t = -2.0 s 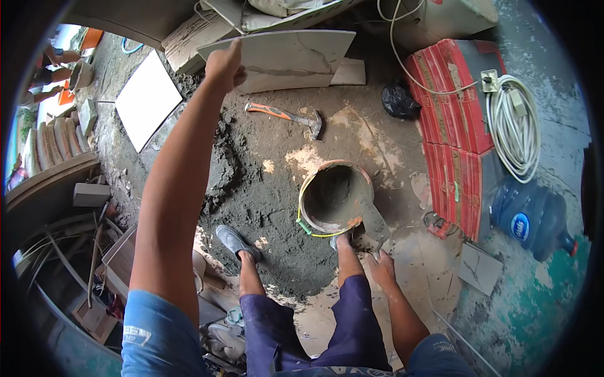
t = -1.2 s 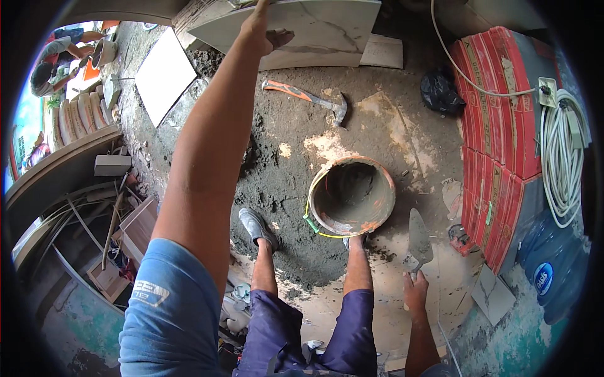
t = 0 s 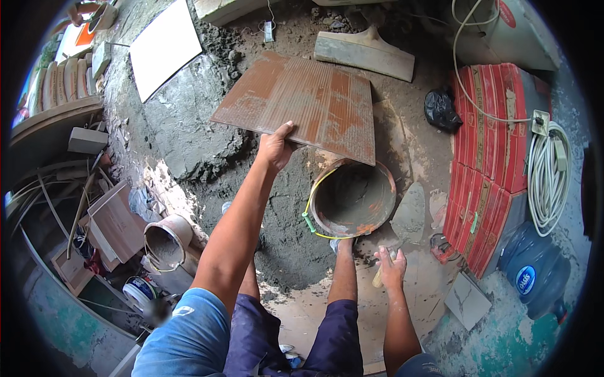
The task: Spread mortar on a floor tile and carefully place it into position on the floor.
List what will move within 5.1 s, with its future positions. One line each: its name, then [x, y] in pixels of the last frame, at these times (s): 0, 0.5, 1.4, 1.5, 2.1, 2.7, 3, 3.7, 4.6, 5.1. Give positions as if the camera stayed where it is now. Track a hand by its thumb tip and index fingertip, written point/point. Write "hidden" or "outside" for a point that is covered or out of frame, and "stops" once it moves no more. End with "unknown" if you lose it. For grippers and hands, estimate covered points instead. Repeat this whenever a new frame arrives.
large square floor tile: [302, 102] [220, 225] [250, 239] [253, 236] [266, 227] stops
wooden-handled trowel: [406, 224] [427, 159] [317, 222] [320, 220] [324, 213] [383, 184] [378, 169] hidden hidden [343, 280]
orange bucket with yellow handle: [352, 198] [352, 198] [352, 198] [352, 198] [352, 198] [352, 196] [361, 200] [374, 208] [444, 247] [390, 199]
left hand: [291, 122]/[290, 114] [182, 291]/[183, 264] [221, 256]/[221, 244] [223, 252]/[223, 240] [235, 238]/[234, 232] [319, 191]/[316, 189] [348, 192]/[341, 191] [363, 206]/[355, 206] [356, 251]/[353, 264] [303, 221]/[314, 202]
right hand: [381, 247]/[383, 249] [403, 204]/[403, 187] [305, 245]/[315, 244] [306, 241]/[316, 241] [312, 234]/[320, 232] [391, 222]/[397, 214] [395, 187]/[398, 182] [398, 210]/[399, 209] [422, 209]/[424, 200] [335, 244]/[330, 244]

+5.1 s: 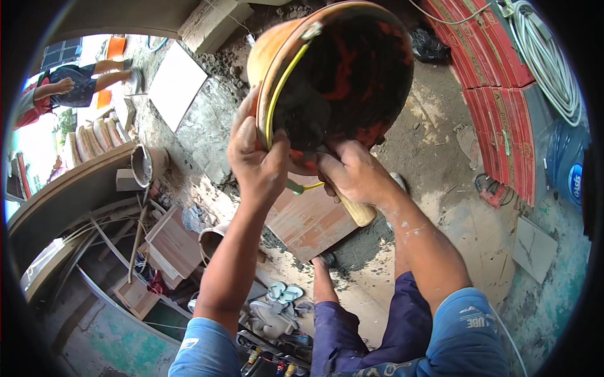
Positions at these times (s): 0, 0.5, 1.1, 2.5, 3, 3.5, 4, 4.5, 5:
large square floor tile: [310, 215] [310, 215] [310, 215] [320, 201] [317, 203] [315, 206] [313, 205] stops
wooden-handled trowel: [347, 195] [390, 144] [389, 176] [312, 206] [314, 197] [324, 217] [312, 216] [301, 221] [299, 212]
orange bucket with yellow handle: [330, 85] [368, 120] [376, 127] stops
left hand: [279, 133]/[280, 114] [339, 142]/[331, 125] [330, 169]/[331, 169] [294, 239]/[298, 236] [297, 241]/[298, 237] [297, 242]/[297, 237] [297, 241]/[298, 236] [318, 283]/[314, 279] [343, 326]/[332, 316]
right hand: [321, 154]/[324, 161] [402, 172]/[401, 177] [401, 220]/[404, 217] [320, 215]/[333, 211] [325, 205]/[336, 203] [332, 223]/[338, 231] [322, 218]/[334, 212] [310, 220]/[318, 211] [305, 223]/[317, 222]

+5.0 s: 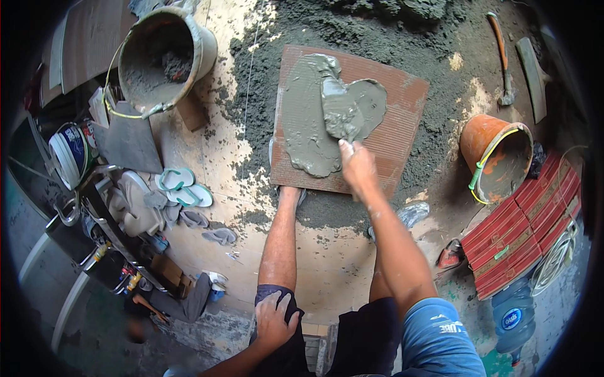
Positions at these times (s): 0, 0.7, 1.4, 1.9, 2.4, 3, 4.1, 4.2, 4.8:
wooden-handled trowel: [341, 115] [373, 116] [379, 189] [367, 131] [341, 171] [325, 150] [314, 104] [313, 94] [338, 94]
right hand: [342, 139]/[349, 148] [364, 131]/[360, 140] [368, 202]/[358, 210] [384, 149]/[390, 164] [363, 181]/[373, 177] [350, 160]/[360, 160] [328, 126]/[339, 129] [326, 117]/[337, 120] [334, 113]/[337, 124]

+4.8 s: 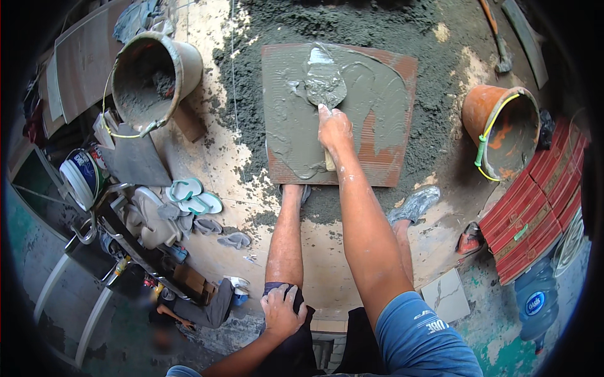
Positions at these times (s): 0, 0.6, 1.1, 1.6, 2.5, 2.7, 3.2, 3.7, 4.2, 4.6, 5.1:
wooden-handled trowel: [325, 86] [374, 96] [396, 98] [390, 142] [387, 214] [328, 187] [299, 174] [307, 170] [334, 172] [357, 150] [367, 111]
right hand: [323, 105]/[329, 116] [370, 114]/[363, 129] [390, 116]/[383, 131] [385, 164]/[375, 175] [366, 238]/[365, 245] [327, 217]/[335, 223] [318, 193]/[327, 189] [332, 184]/[343, 179] [361, 176]/[369, 168] [386, 166]/[394, 161] [395, 129]/[405, 129]

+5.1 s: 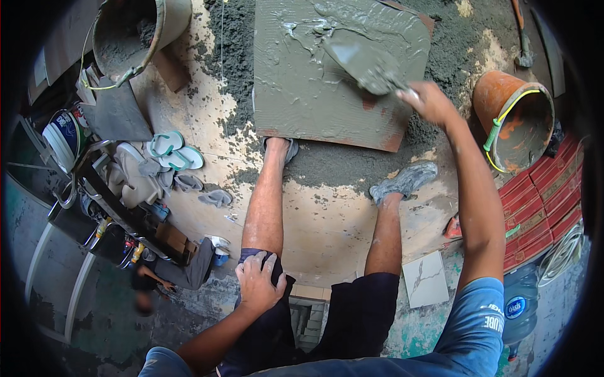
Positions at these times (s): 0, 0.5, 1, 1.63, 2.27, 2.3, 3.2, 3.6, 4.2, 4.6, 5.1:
wooden-handled trowel: [368, 68] [363, 107] [390, 97] [391, 70] [401, 112] [401, 100] [322, 58] [294, 56] [306, 21] [385, 51] [421, 60]
right hand: [398, 91]/[409, 94] [394, 109]/[405, 108] [419, 122]/[428, 120] [416, 95]/[423, 98] [426, 129]/[433, 127] [428, 118]/[434, 117] [334, 81]/[343, 94] [306, 72]/[319, 77] [307, 39]/[319, 52] [378, 67]/[373, 86] [419, 77]/[412, 93]

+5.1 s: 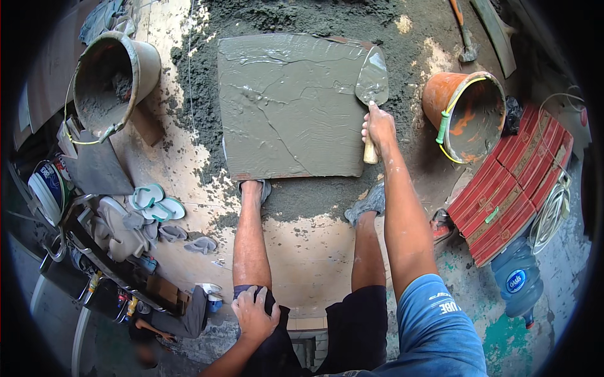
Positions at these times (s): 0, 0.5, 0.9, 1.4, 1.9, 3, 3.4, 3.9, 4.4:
wooden-handled trowel: [372, 84] [348, 106] [369, 99] [298, 165] [297, 178] [472, 135] [461, 137] stops
left hand: [276, 307]/[264, 290] [275, 307]/[263, 290] [275, 307]/[263, 291] [277, 306]/[264, 290] [277, 307]/[266, 290] [288, 255]/[281, 240] [330, 185]/[303, 175] [408, 178]/[410, 166] [451, 154]/[454, 117]
right hand: [370, 102]/[366, 117] [355, 125]/[360, 139] [369, 119]/[365, 136] [318, 180]/[328, 182] [318, 190]/[328, 185] [474, 169]/[479, 166] [417, 252]/[425, 242] [425, 260]/[431, 251] [426, 261]/[432, 252]

